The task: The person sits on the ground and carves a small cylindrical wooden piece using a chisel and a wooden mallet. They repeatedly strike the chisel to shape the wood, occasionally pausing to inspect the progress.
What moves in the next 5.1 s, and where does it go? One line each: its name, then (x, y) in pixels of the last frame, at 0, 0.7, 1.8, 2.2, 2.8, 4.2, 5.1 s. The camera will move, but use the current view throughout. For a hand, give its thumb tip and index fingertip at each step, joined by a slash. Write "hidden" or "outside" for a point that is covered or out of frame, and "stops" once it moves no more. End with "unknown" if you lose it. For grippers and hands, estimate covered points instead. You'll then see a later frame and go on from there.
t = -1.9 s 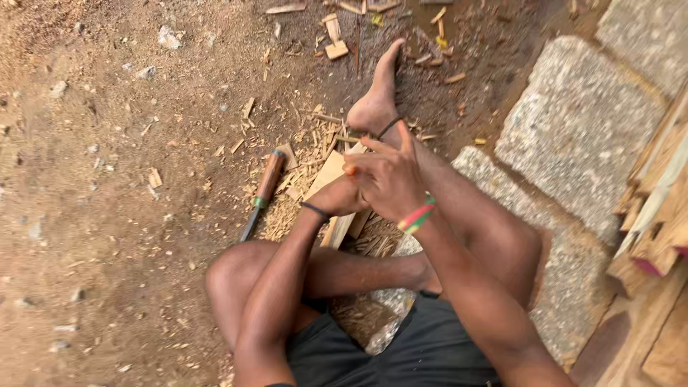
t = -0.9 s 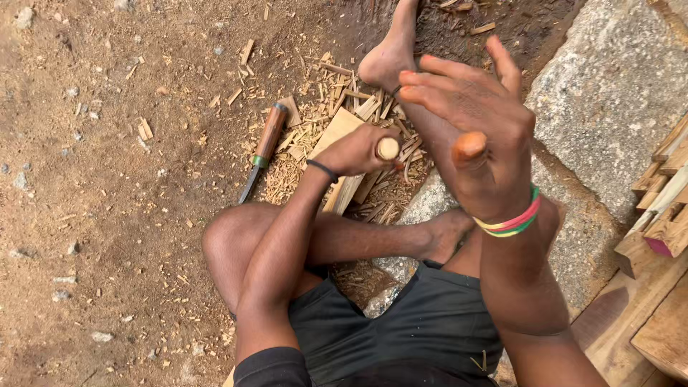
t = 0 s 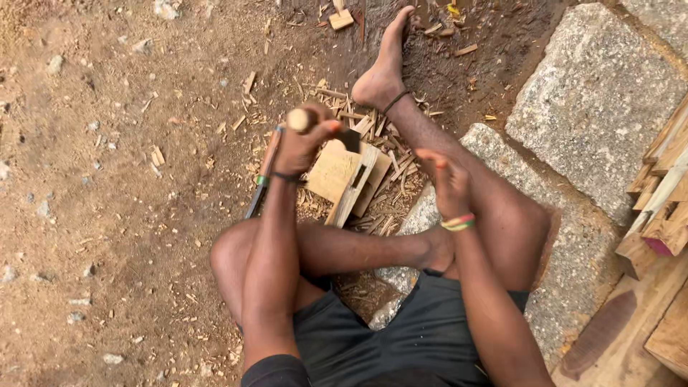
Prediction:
chisel with pale round-topped wooden handle: (318, 127) (354, 148) hidden hidden hidden (336, 114) (321, 125)
left hand: (336, 125)/(327, 123) (375, 161)/(365, 158) (378, 175)/(380, 156) (385, 183)/(385, 162) (383, 176)/(383, 159) (358, 118)/(342, 113) (342, 124)/(325, 117)
right hand: (442, 162)/(421, 153) (416, 179)/(413, 177) (328, 136)/(348, 135) (336, 139)/(345, 136) (321, 141)/(339, 140) (385, 37)/(409, 23) (389, 26)/(398, 34)

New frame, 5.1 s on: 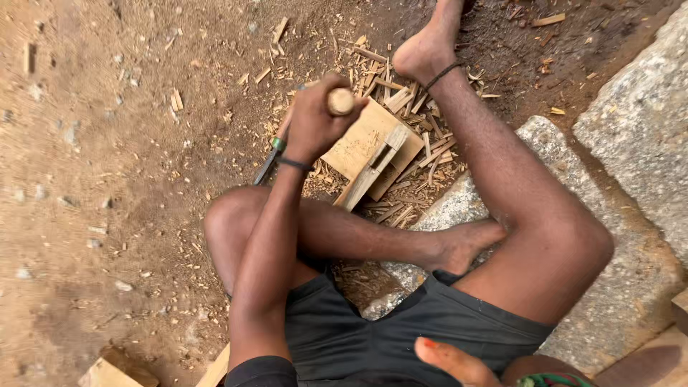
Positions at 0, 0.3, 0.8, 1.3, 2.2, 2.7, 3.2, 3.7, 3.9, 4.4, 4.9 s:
chisel with pale round-topped wooden handle: (341, 104) (318, 124) (349, 131) (376, 158) (386, 159) (410, 175) (392, 172) (375, 162) (376, 163) (384, 165) (385, 166)
left hand: (366, 106)/(347, 94) (352, 108)/(334, 106) (367, 146)/(364, 114) (401, 158)/(376, 139) (417, 164)/(408, 155) (432, 194)/(427, 177) (417, 188)/(407, 178) (405, 173)/(394, 168) (407, 174)/(394, 169) stops
right hand: outside outside outside (420, 212)/(424, 180) (437, 221)/(441, 202) (436, 215)/(441, 197) (495, 232)/(503, 213) (615, 298)/(611, 293) (589, 312)/(590, 309) (567, 325)/(563, 314) (576, 312)/(554, 300)

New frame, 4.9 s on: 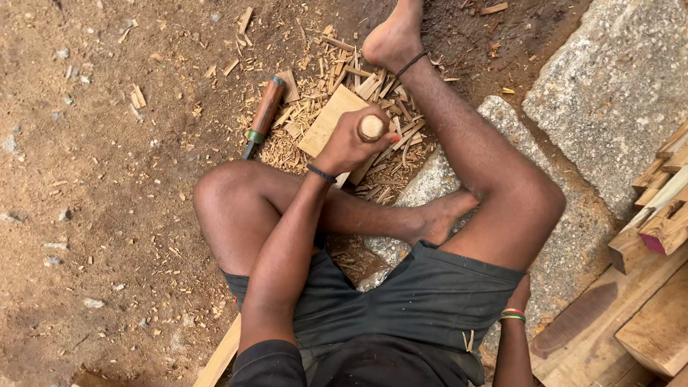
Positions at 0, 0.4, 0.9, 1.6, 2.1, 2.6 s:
chisel with pale round-topped wooden handle: (370, 129) (351, 124) (320, 115) (363, 128) (368, 132) (379, 134)
dark wooden block mallet: hidden hidden (583, 237) (528, 223) stops
left hand: (394, 137)/(381, 130) (380, 132)/(368, 127) (351, 112)/(341, 117) (392, 130)/(379, 130) (395, 137)/(383, 134) (402, 143)/(386, 137)
right hand: (530, 260)/(511, 254) (518, 262)/(507, 253) (541, 252)/(541, 248) (505, 273)/(555, 244) (505, 273)/(555, 244) (502, 272)/(550, 243)

